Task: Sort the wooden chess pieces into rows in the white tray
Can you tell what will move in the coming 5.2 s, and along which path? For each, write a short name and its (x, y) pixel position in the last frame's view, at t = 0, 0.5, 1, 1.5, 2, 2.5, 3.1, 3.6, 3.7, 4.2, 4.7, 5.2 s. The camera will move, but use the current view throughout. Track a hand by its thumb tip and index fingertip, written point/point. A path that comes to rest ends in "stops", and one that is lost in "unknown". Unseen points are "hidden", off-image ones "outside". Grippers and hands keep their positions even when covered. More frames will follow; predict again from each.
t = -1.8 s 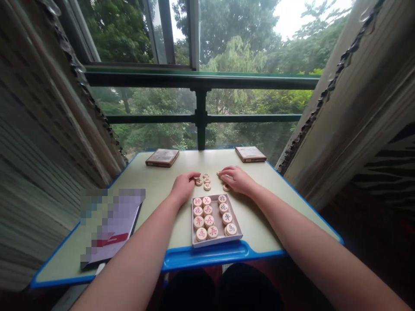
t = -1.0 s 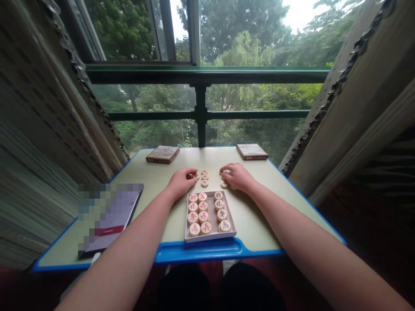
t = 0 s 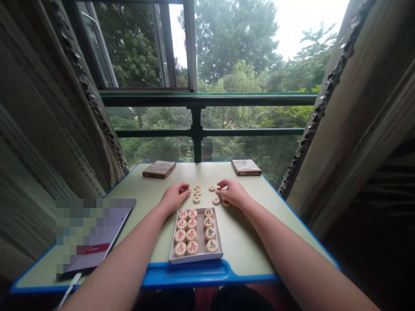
round wooden chess piece: (197, 188) (197, 188) (197, 188) (197, 188) (197, 188) (209, 195) (198, 210) (198, 215) stops
left hand: (191, 191)/(191, 187) (192, 183)/(189, 183) (196, 179)/(197, 184) (195, 177)/(196, 185) (197, 178)/(197, 184) (201, 180)/(199, 183) (199, 180)/(196, 183) stops
right hand: (219, 191)/(217, 186) (217, 191)/(218, 189) (222, 192)/(217, 191) (218, 193)/(210, 190) (216, 193)/(210, 191) (209, 195)/(208, 195) (201, 213)/(198, 206) (201, 216)/(198, 215) (201, 216)/(197, 216) (204, 219)/(199, 221) (201, 215)/(198, 218) (201, 210)/(201, 214)

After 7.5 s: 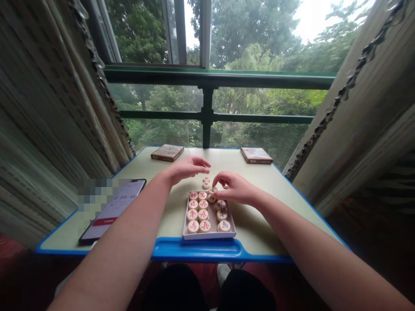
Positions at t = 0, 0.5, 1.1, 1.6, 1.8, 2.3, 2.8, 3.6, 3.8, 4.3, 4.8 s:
left hand: (213, 173)/(213, 169) (208, 193)/(206, 190) (205, 197)/(205, 193) (204, 195)/(209, 193) (210, 183)/(211, 183) (210, 178)/(211, 177) (207, 178)/(207, 173) stops
right hand: (215, 194)/(214, 188) (214, 199)/(212, 192) (214, 198)/(211, 194) (217, 191)/(213, 190) (225, 178)/(223, 176) (227, 181)/(225, 177) (229, 177)/(226, 175) (233, 177)/(228, 172) (228, 177)/(227, 176) (227, 177)/(228, 176) (233, 176)/(230, 173)

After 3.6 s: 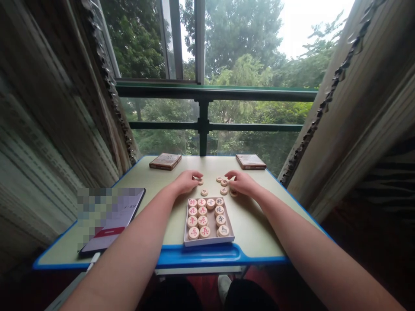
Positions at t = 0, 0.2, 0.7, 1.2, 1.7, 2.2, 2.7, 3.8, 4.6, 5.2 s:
round wooden chess piece: (233, 193) (233, 193) (233, 193) (233, 193) (233, 192) (228, 193) (231, 192) (210, 210) (215, 195) (211, 210)
left hand: (201, 182)/(203, 176) (203, 182)/(203, 177) (203, 183)/(203, 177) (203, 183)/(202, 177) (203, 182)/(202, 175) (208, 193)/(201, 190) (206, 190)/(206, 187) (204, 182)/(202, 183) (200, 180)/(200, 181) (199, 179)/(200, 180)
right hand: (229, 181)/(224, 177) (224, 182)/(224, 181) (223, 182)/(225, 180) (229, 180)/(226, 178) (235, 190)/(235, 186) (230, 196)/(228, 188) (235, 196)/(228, 189) (212, 213)/(210, 206) (217, 197)/(215, 193) (216, 214)/(210, 205)

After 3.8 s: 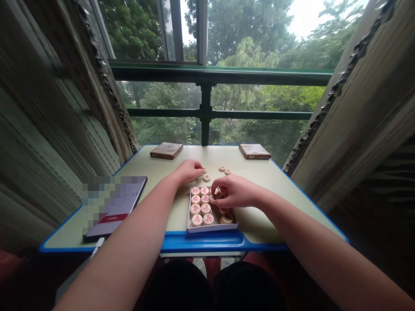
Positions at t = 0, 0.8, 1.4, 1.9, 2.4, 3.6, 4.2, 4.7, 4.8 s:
round wooden chess piece: (213, 199) (218, 184) (214, 199) (214, 198) (214, 198) (213, 202) stops
left hand: (206, 172)/(204, 173) (203, 169)/(202, 170) (202, 169)/(203, 170) (203, 169)/(203, 171) (203, 168)/(204, 169) (198, 158)/(198, 160) stops
right hand: (216, 202)/(213, 196) (221, 187)/(219, 182) (219, 203)/(214, 195) (219, 203)/(213, 195) (219, 201)/(215, 196) (214, 202)/(215, 203) (215, 205)/(215, 204) stops

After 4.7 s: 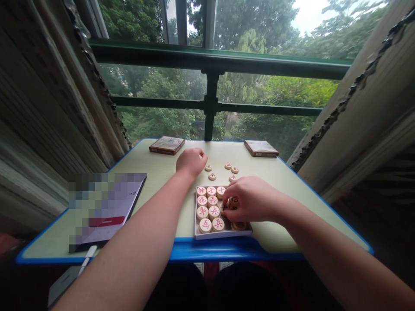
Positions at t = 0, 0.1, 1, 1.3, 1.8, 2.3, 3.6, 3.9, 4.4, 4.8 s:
left hand: (203, 155)/(203, 156) (203, 155)/(203, 156) (201, 152)/(200, 155) (202, 152)/(200, 155) (202, 153)/(200, 157) (203, 153)/(200, 157) (203, 155)/(202, 157) (212, 166)/(215, 163) (212, 171)/(216, 168) (212, 168)/(214, 162)
right hand: (227, 211)/(225, 207) (226, 211)/(226, 206) (226, 210)/(225, 205) (226, 208)/(226, 205) (235, 203)/(231, 205) (244, 224)/(233, 224) (235, 182)/(231, 185) (234, 175)/(230, 168) (234, 168)/(228, 165) (233, 167)/(232, 164)

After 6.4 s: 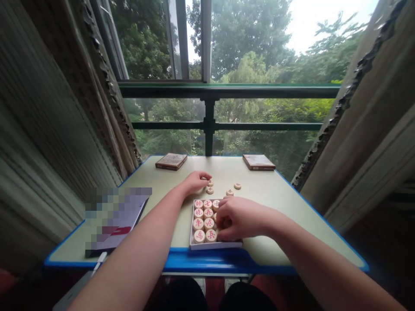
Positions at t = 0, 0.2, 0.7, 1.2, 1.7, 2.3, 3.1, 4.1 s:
round wooden chess piece: (220, 224) (220, 224) (222, 209) (222, 185) (224, 174) (223, 179) (230, 170) (217, 215)
left hand: (208, 183)/(212, 179) (207, 181)/(212, 179) (212, 184)/(213, 179) (210, 182)/(209, 178) (210, 181)/(208, 178) (209, 180)/(205, 166) (209, 180)/(209, 173) (208, 179)/(208, 176)
right hand: (222, 235)/(222, 233) (220, 237)/(222, 231) (223, 211)/(218, 209) (223, 187)/(221, 187) (228, 180)/(225, 176) (224, 184)/(217, 175) (231, 173)/(229, 165) (220, 214)/(216, 212)

